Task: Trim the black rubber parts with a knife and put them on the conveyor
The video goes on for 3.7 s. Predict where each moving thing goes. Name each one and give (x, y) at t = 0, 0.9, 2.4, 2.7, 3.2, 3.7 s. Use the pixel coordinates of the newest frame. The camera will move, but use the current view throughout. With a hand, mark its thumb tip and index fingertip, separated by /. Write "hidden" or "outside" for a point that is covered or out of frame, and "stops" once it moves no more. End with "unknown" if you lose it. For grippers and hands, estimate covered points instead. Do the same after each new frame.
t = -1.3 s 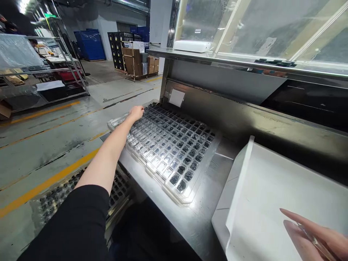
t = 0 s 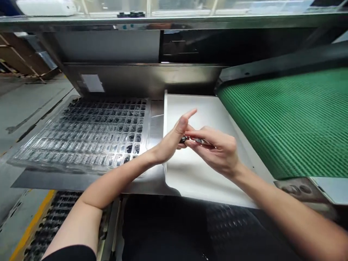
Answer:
utility knife with cream handle: (201, 142) (209, 134) (198, 128) (200, 130) (197, 128) (197, 128)
small black rubber part: (183, 139) (191, 129) (188, 125) stops
left hand: (187, 114)/(196, 110) (190, 128)/(192, 127) (189, 125)/(189, 122) (190, 125)/(190, 122) (190, 124)/(189, 122) (189, 125)/(188, 124)
right hand: (188, 139)/(183, 135) (193, 133)/(195, 130) (201, 128)/(194, 120) (196, 131)/(192, 119) (196, 131)/(190, 120) (197, 131)/(189, 121)

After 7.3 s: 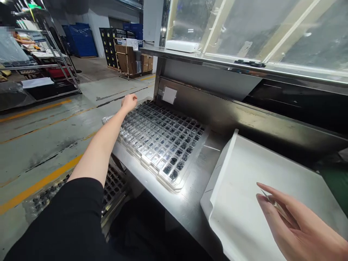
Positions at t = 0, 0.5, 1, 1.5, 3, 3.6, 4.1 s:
utility knife with cream handle: hidden (264, 205) (258, 205) (254, 209) (220, 222) stops
left hand: (136, 101)/(137, 99) (180, 99)/(181, 98) (247, 189)/(254, 192) (247, 195)/(250, 197) (255, 194)/(244, 196) stops

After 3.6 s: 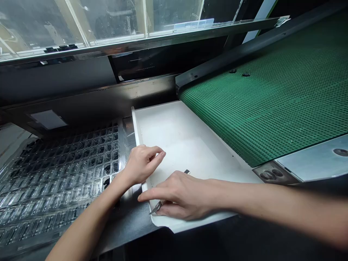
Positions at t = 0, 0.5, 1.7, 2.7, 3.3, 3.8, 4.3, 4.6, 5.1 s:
utility knife with cream handle: (161, 204) (161, 203) (161, 203) (152, 202) (153, 203) (153, 205) (155, 204) (154, 203) (155, 177)
right hand: (156, 213)/(140, 199) (156, 214)/(140, 200) (156, 211)/(141, 199) (154, 204)/(162, 204) (158, 202)/(166, 205) (159, 200)/(165, 206) (161, 199)/(171, 207) (160, 199)/(172, 207) (157, 176)/(161, 187)

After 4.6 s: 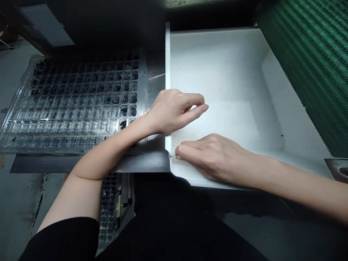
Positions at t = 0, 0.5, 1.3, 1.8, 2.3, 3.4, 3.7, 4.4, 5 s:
utility knife with cream handle: (174, 155) (189, 130) (220, 126) (221, 127) (223, 126) (198, 87) (206, 76) (213, 98) (202, 92)
left hand: (205, 104)/(195, 115) (203, 104)/(196, 114) (199, 105)/(182, 115) (196, 105)/(182, 116) (200, 103)/(185, 116) (191, 47)/(177, 70) (191, 31)/(191, 72) (210, 79)/(202, 84) (211, 64)/(184, 78)
right hand: (183, 153)/(193, 163) (194, 130)/(193, 143) (216, 96)/(206, 115) (212, 96)/(208, 116) (222, 85)/(206, 106) (206, 99)/(188, 107) (221, 92)/(208, 115) (224, 80)/(196, 117) (211, 92)/(190, 108)

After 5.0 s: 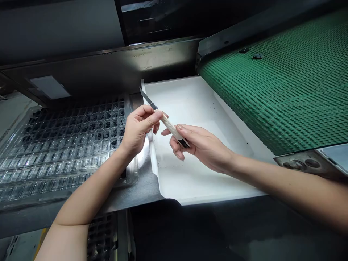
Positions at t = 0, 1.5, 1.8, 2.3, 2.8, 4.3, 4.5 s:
utility knife with cream handle: (169, 125) (160, 123) (161, 123) (161, 123) (158, 120) stops
left hand: (167, 111)/(156, 117) (158, 105)/(147, 114) (163, 107)/(165, 115) (164, 108)/(164, 118) (159, 104)/(159, 113) (154, 114)/(154, 110) (152, 114)/(153, 110)
right hand: (175, 125)/(165, 136) (169, 135)/(163, 136) (171, 134)/(166, 137) (173, 133)/(183, 151) (175, 129)/(171, 142) (187, 124)/(174, 110) (191, 123)/(174, 109)

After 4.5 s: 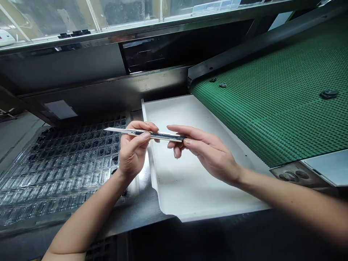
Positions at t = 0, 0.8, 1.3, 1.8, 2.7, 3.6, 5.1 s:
left hand: (150, 133)/(150, 129) (151, 124)/(150, 124) (152, 125)/(149, 125) (155, 126)/(151, 127) (156, 128)/(151, 132) (151, 124)/(155, 129) (153, 126)/(150, 125)
right hand: (184, 140)/(168, 127) (180, 138)/(170, 123) (180, 136)/(170, 123) (179, 141)/(167, 124) (175, 148)/(166, 134) (179, 141)/(178, 132) (178, 142)/(178, 132)

